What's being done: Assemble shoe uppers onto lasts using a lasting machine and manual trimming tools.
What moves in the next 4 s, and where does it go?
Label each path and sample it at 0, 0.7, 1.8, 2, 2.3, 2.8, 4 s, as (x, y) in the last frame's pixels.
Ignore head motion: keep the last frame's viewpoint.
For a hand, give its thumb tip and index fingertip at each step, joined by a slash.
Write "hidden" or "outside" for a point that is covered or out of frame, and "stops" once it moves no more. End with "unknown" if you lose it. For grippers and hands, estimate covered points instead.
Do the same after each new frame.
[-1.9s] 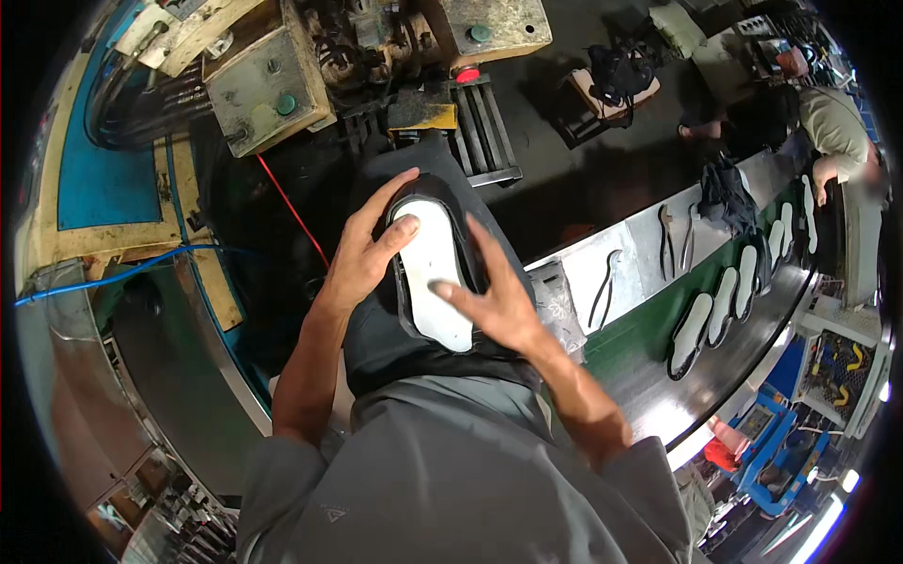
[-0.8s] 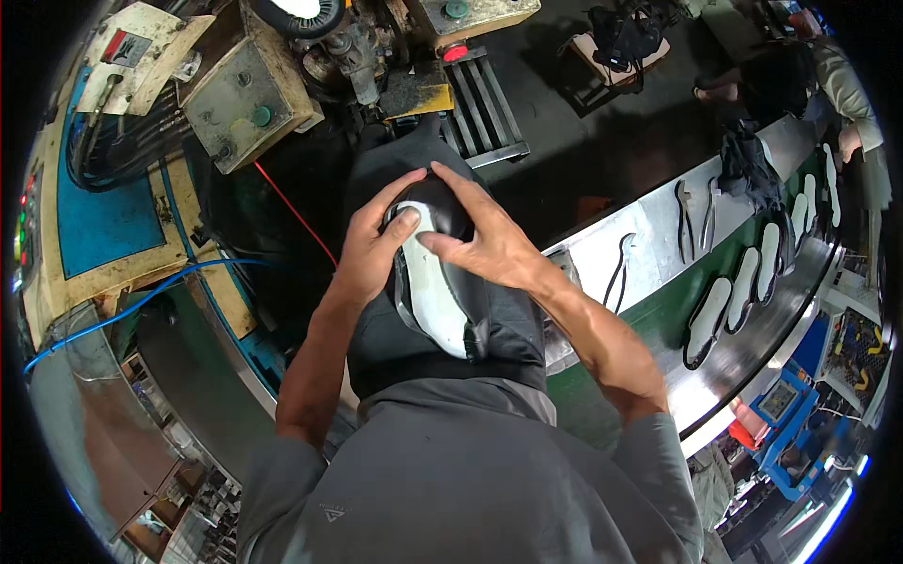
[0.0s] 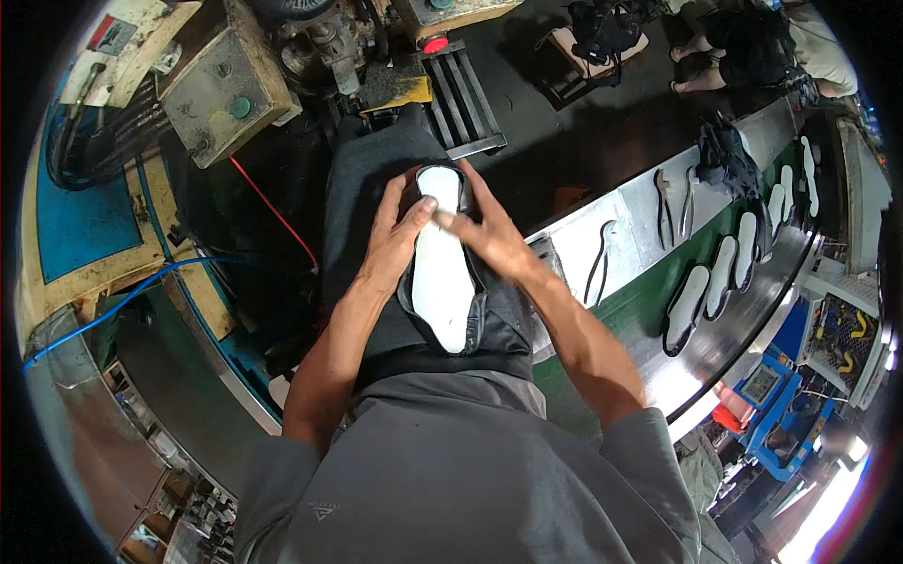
black shoe on last with white insole: (443, 258) (449, 226) outside outside outside outside outside
black shoe on last with white insole: hidden hidden outside (185, 95) (226, 207) (290, 219) (317, 172)
left hand: (434, 203)/(423, 172) (426, 263)/(425, 225) outside (120, 129)/(211, 73) (168, 229)/(242, 177) (234, 220)/(304, 195) (280, 171)/(298, 146)
right hand: (439, 217)/(463, 169) (459, 327)/(444, 269) (401, 91)/(364, 18) (310, 12)/outside (281, 20)/outside (279, 13)/outside (304, 33)/outside

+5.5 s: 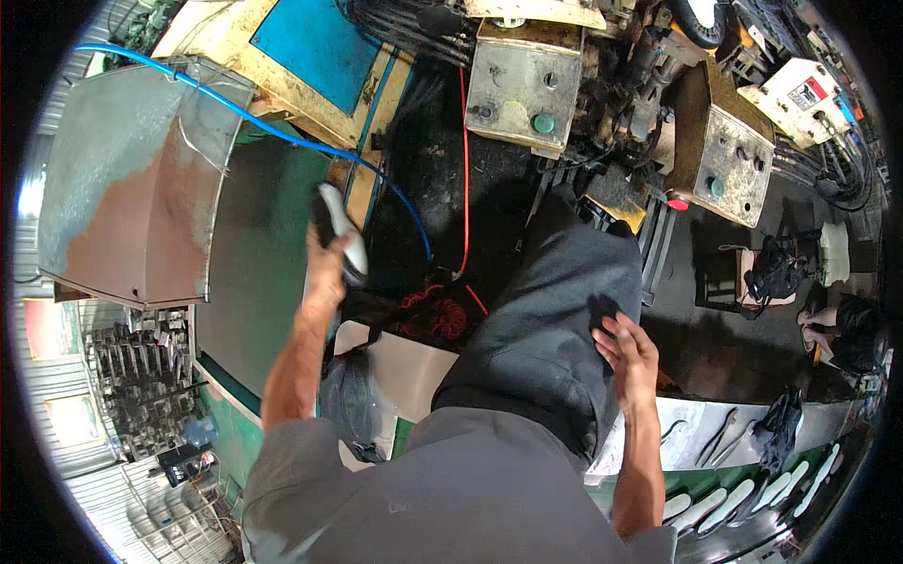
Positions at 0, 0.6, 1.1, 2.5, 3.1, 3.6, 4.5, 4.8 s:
black shoe on last with white insole: (674, 508) (644, 512) (644, 505) (609, 356) (626, 362) (612, 370) (607, 357) (601, 361)
left hand: (348, 229)/(323, 215) (443, 221)/(446, 210) (610, 313)/(620, 288) (624, 315)/(631, 283) (620, 319)/(637, 290) (620, 312)/(635, 293) (591, 361)/(595, 313) (572, 373)/(589, 319)
right hand: (623, 327)/(617, 315) (613, 528)/(624, 540) (642, 506)/(645, 511) (602, 333)/(650, 298) (617, 362)/(656, 294) (630, 336)/(647, 299) (604, 377)/(618, 361) (595, 399)/(614, 366)

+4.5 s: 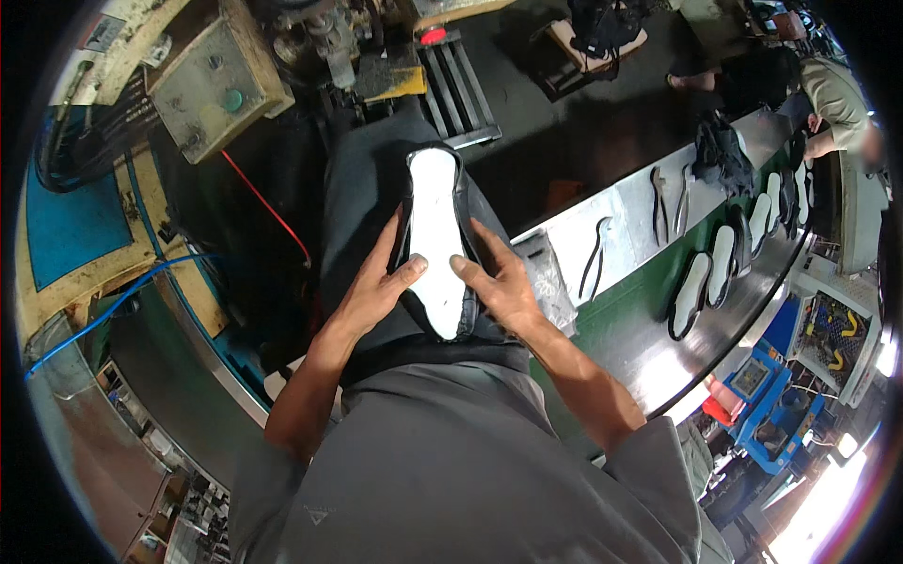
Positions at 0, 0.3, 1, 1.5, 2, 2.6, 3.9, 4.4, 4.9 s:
black shoe on last with white insole: outside outside outside outside (187, 122) (254, 234) (312, 162) (326, 166) (362, 184)
black shoe on last with white insole: (437, 243) (436, 251) (439, 229) (491, 157) outside outside outside hidden hidden
left hand: (427, 259)/(404, 209) (421, 284)/(400, 220) (399, 162)/(397, 136) outside (104, 160)/(206, 89) (200, 244)/(267, 203) (260, 160)/(310, 149) (302, 171)/(286, 129) (314, 200)/(320, 145)
right hand: (454, 261)/(471, 227) (470, 286)/(470, 236) (465, 324)/(435, 288) (497, 282)/(483, 233) (307, 2)/outside (280, 17)/outside outside (312, 162)/(341, 123) (405, 192)/(387, 178)

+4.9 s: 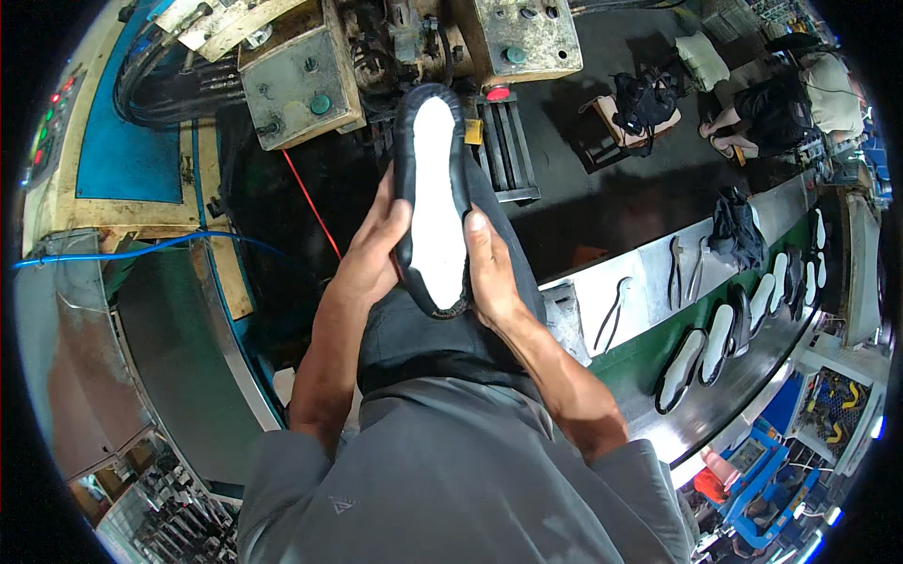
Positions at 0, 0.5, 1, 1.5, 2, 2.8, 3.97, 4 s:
black shoe on last with white insole: (432, 200) (429, 211) (247, 297) hidden hidden hidden hidden hidden
black shoe on last with white insole: (680, 369) (680, 369) (680, 369) (680, 369) (676, 371) (562, 253) (500, 283) (498, 282)
left hand: (401, 196)/(404, 158) (410, 246)/(396, 196) (244, 299)/(233, 291) (245, 264)/(251, 252) (319, 224)/(319, 210) (501, 240)/(510, 203) (452, 219)/(463, 192) (452, 219)/(464, 192)
right hand: (473, 211)/(452, 201) (460, 225)/(450, 212) (485, 267)/(478, 256) (626, 336)/(640, 328) (663, 370)/(684, 371) (530, 267)/(547, 238) (498, 226)/(497, 200) (496, 222)/(496, 197)

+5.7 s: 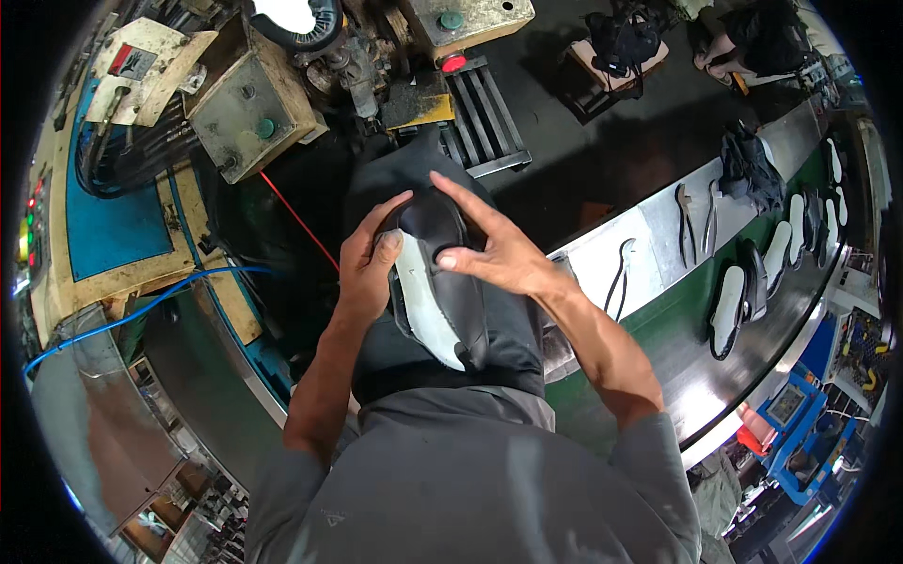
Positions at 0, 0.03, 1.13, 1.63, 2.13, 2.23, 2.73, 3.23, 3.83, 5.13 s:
black shoe on last with white insole: (293, 20) (293, 20) (293, 20) (293, 20) (293, 20) (293, 20) (293, 20) outside (245, 233) (325, 179)
black shoe on last with white insole: (436, 279) (437, 279) (458, 279) (450, 261) (455, 268) (456, 263) (459, 246) (431, 26) outside outside
left hand: (400, 230)/(410, 198) (400, 229)/(410, 198) (447, 227)/(439, 190) (431, 307)/(431, 255) (440, 202)/(405, 159) (439, 201)/(430, 176) (417, 191)/(420, 176) outside (196, 247)/(261, 204) (279, 171)/(331, 163)
right hand: (438, 264)/(438, 178) (433, 271)/(435, 177) (458, 230)/(465, 192) (461, 349)/(468, 275) (472, 349)/(440, 323) (474, 346)/(446, 321) (480, 353)/(456, 316) (439, 158)/(405, 84) (290, 55)/(266, 8) outside

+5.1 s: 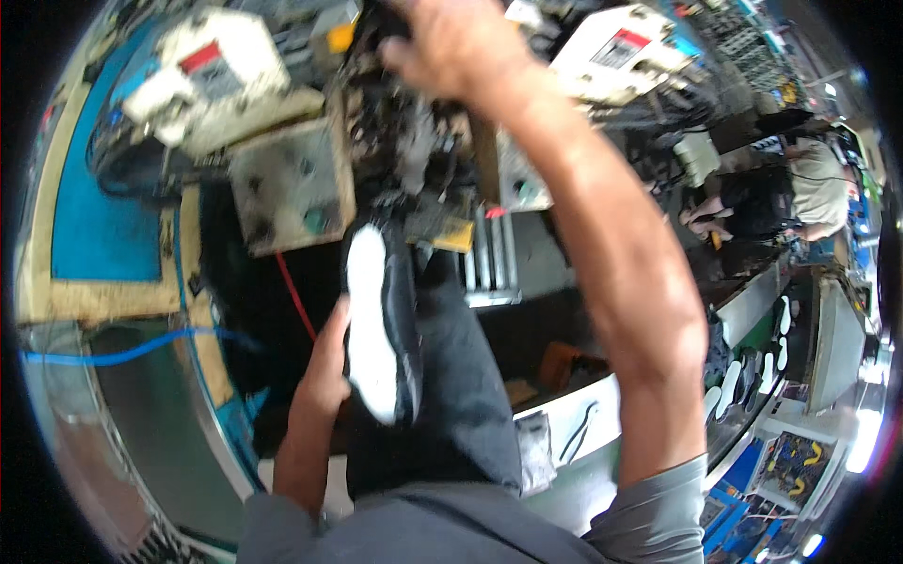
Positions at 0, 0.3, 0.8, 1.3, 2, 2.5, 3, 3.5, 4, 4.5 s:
black shoe on last with white insole: (381, 319) (378, 319) (442, 373) (436, 404) (252, 401) hidden hidden hidden hidden hidden
black shoe on last with white insole: (395, 21) hidden hidden hidden (459, 9) hidden hidden hidden hidden hidden
black shoe on last with white insole: (648, 470) (648, 470) (648, 470) (648, 470) (648, 470) (648, 470) (628, 464) (606, 471) (538, 490) (501, 537)
left hand: (340, 297)/(384, 298) (350, 305)/(374, 286) (406, 409)/(415, 345) (420, 446)/(406, 371) (253, 406)/(231, 393) (225, 356)/(224, 339) (277, 354)/(277, 337) (545, 449)/(553, 413) (475, 416)/(476, 377) (458, 414)/(451, 365)
right hand: (394, 59)/(402, 18) (437, 278)/(445, 244) (478, 386)/(448, 358) (475, 400)/(466, 359) (517, 374)/(512, 356) (582, 431)/(588, 422) (613, 471)/(642, 466) (593, 470)/(594, 462) (523, 437)/(517, 409) (454, 430)/(484, 370)

